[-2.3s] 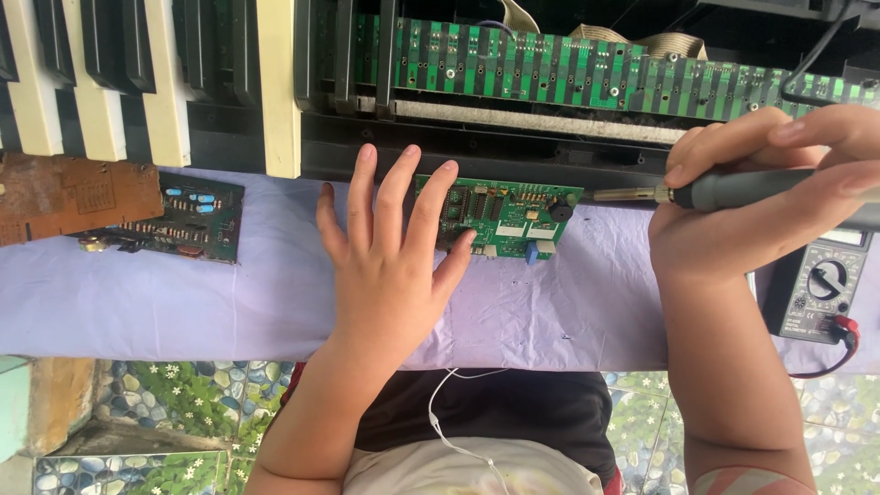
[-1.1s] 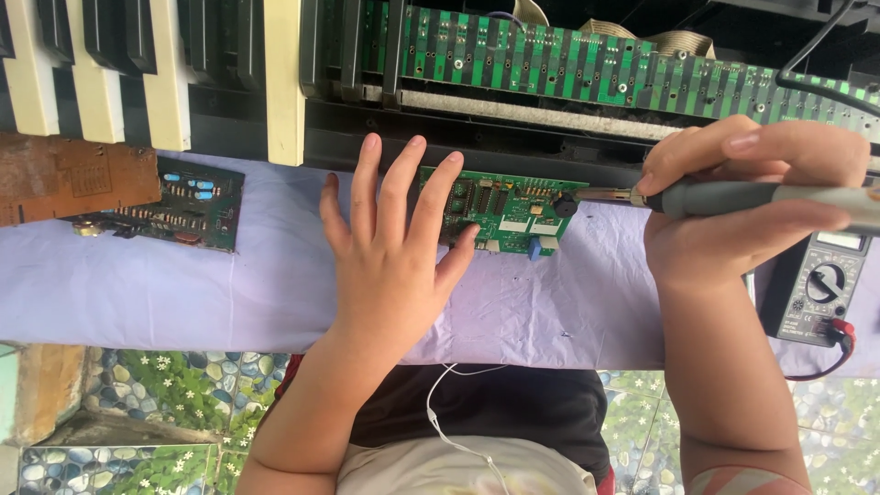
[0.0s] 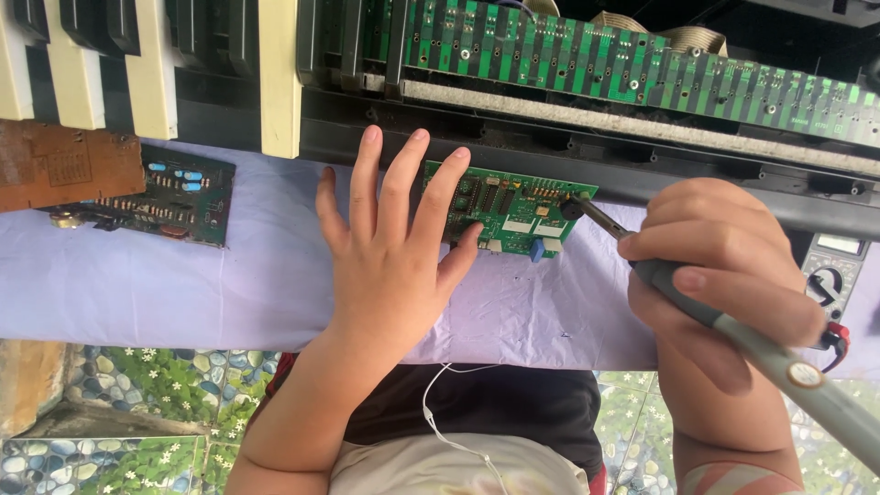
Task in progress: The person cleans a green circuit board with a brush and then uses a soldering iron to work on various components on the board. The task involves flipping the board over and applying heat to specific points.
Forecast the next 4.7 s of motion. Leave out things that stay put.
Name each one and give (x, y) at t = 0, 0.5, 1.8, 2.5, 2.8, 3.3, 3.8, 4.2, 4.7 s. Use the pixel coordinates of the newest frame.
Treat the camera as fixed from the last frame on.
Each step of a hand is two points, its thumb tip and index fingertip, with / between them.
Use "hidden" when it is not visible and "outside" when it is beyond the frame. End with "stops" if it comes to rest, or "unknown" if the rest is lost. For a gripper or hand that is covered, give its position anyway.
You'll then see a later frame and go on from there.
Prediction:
grey soldering iron: (722, 323) (724, 282) (714, 248) (720, 269) (719, 282) (707, 285) (704, 321) (656, 328) (655, 321)
right hand: (742, 388)/(705, 282) (752, 340)/(705, 239) (753, 279)/(672, 208) (757, 311)/(687, 220) (751, 326)/(702, 231) (733, 325)/(682, 239) (734, 382)/(695, 279) (649, 370)/(623, 277) (652, 370)/(624, 276)

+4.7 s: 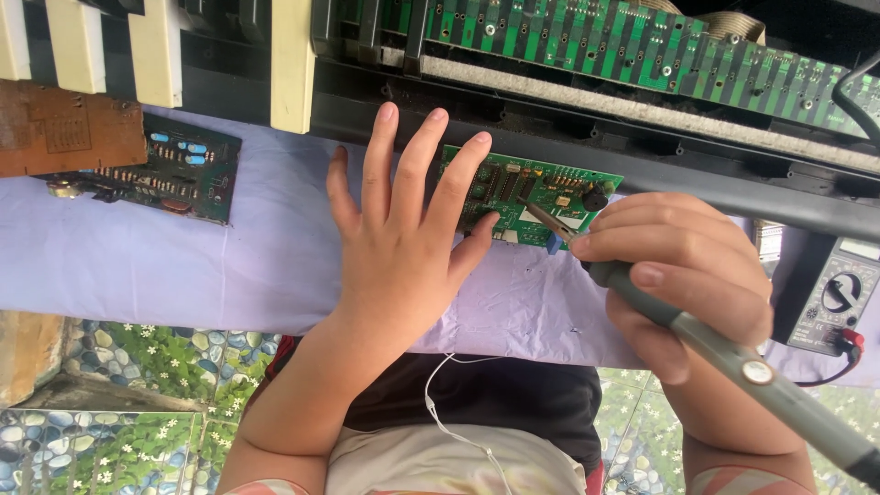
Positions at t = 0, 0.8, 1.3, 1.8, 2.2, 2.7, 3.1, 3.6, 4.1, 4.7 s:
grey soldering iron: (681, 323) (699, 300) (670, 316) (673, 303) (724, 282) (679, 285) (673, 290) (639, 294) (630, 300) (627, 292)
right hand: (675, 374)/(649, 273) (705, 354)/(678, 255) (658, 362)/(635, 266) (673, 336)/(636, 253) (742, 324)/(692, 232) (688, 326)/(638, 242) (684, 323)/(634, 254) (628, 323)/(592, 256) (613, 320)/(585, 265) (612, 319)/(579, 256)

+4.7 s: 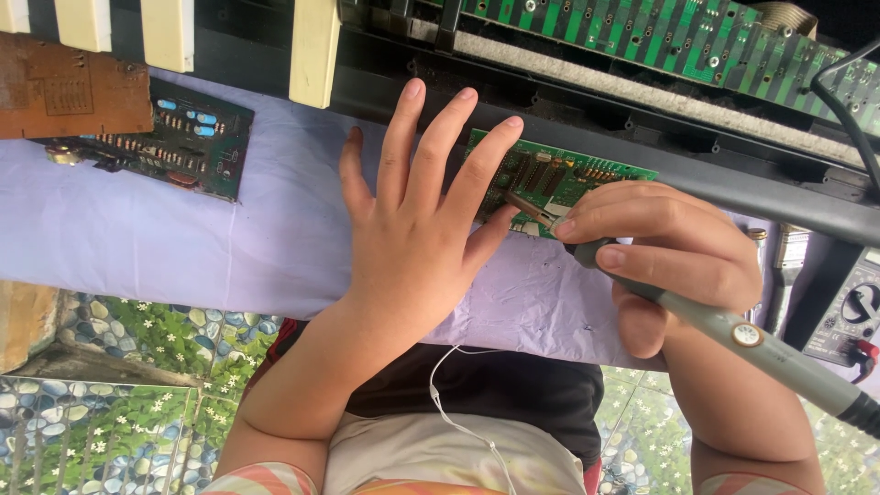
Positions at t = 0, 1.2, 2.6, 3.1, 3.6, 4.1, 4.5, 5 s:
grey soldering iron: (665, 298) (641, 317) (613, 348) (629, 332) (629, 319) stops
left hand: (507, 195)/(512, 127) (519, 188)/(480, 113) (524, 191)/(483, 118) (517, 196)/(481, 122) (496, 199)/(483, 117) (532, 242)/(496, 115) (525, 232)/(496, 123) (530, 226)/(496, 122)
right hand: (648, 327)/(613, 257) (599, 345)/(571, 272) (573, 383)/(559, 302) (596, 354)/(561, 283) (606, 335)/(579, 274) (606, 332)/(581, 268) (608, 336)/(582, 271) (600, 341)/(577, 272)

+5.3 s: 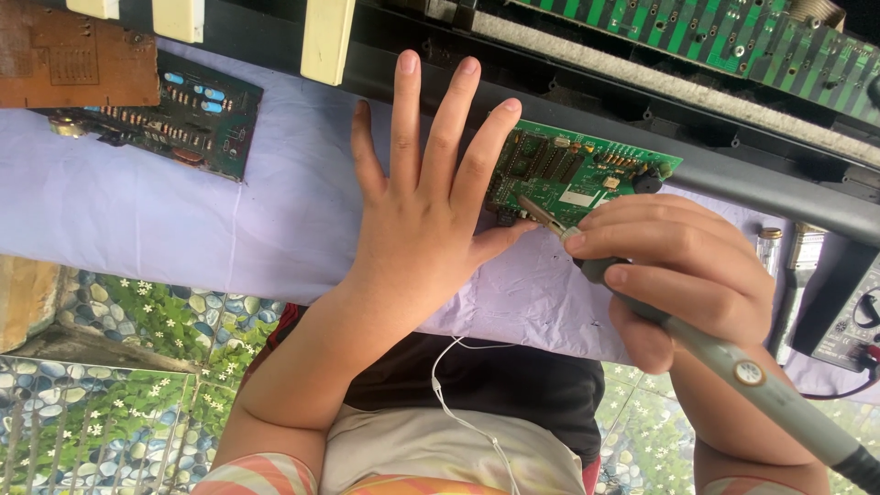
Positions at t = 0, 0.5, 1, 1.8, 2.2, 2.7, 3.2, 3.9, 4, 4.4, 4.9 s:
grey soldering iron: (674, 326) (585, 357) (531, 368) (484, 370) (492, 381) (662, 321) (719, 297) (679, 265) (700, 272) (707, 271) (735, 256)
left hand: (543, 223)/(512, 105) (560, 227)/(511, 104) (546, 230)/(509, 104) (566, 217)/(503, 107) (561, 231)/(506, 106) (545, 217)/(506, 107) (543, 218)/(513, 107) (540, 219)/(512, 110) (543, 215)/(511, 109) (542, 224)/(510, 109) (541, 223)/(512, 111)
right hand: (657, 365)/(626, 276) (533, 385)/(541, 302) (472, 381)/(501, 319) (436, 371)/(463, 323) (441, 387)/(475, 332) (656, 346)/(621, 276) (725, 296)/(650, 242) (658, 269)/(605, 232) (692, 278)/(627, 235) (710, 274)/(637, 231) (746, 247)/(657, 217)

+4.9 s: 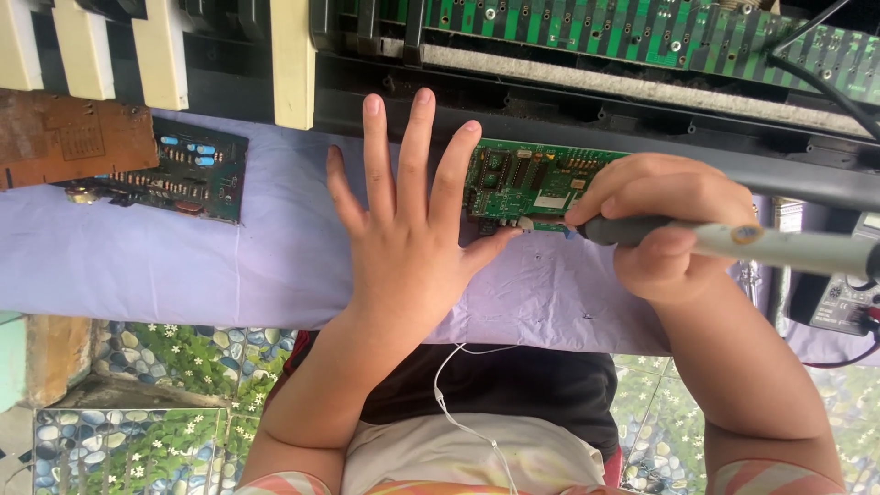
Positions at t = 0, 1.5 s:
grey soldering iron: (681, 235) (755, 236)
right hand: (681, 226)/(614, 207) (772, 221)/(704, 196)

